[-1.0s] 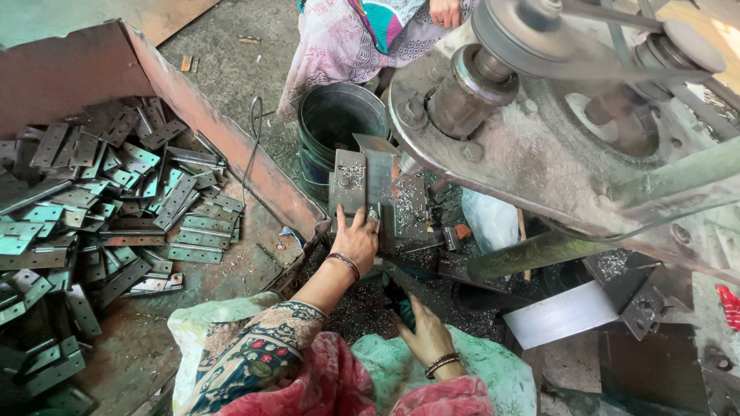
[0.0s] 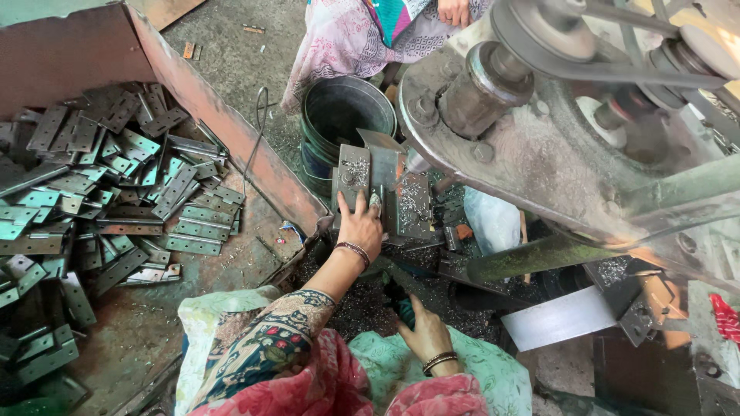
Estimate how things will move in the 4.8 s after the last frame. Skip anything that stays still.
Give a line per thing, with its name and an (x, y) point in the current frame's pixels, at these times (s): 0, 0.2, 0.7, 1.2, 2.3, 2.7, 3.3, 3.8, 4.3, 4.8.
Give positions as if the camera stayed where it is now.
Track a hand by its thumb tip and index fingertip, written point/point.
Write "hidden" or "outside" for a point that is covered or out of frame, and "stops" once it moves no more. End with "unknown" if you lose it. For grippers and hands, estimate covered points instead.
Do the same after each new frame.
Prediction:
lever handle with green grip: (404, 309) (397, 315) (404, 307) (394, 312) (390, 308) (400, 304) (400, 301) (397, 311) (420, 297) (435, 324)
metal hinge leaf: (383, 185) (385, 185) (383, 181) (383, 184) (375, 184) (377, 182) (377, 175) (387, 168) (401, 174) (401, 174)
left hand: (377, 231)/(373, 221) (378, 225)/(377, 212) (376, 225)/(372, 216) (380, 219)/(375, 210) (377, 226)/(376, 213) (379, 221)/(373, 208) (373, 214)/(370, 203) (388, 215)/(379, 195) (359, 213)/(353, 190) (377, 326)/(371, 312)
right hand: (399, 322)/(414, 292) (394, 328)/(410, 304) (400, 324)/(416, 299) (392, 326)/(407, 305) (392, 320)/(406, 306) (397, 322)/(411, 303) (397, 318)/(411, 299) (395, 327)/(411, 301) (415, 315)/(429, 284) (427, 330)/(445, 301)

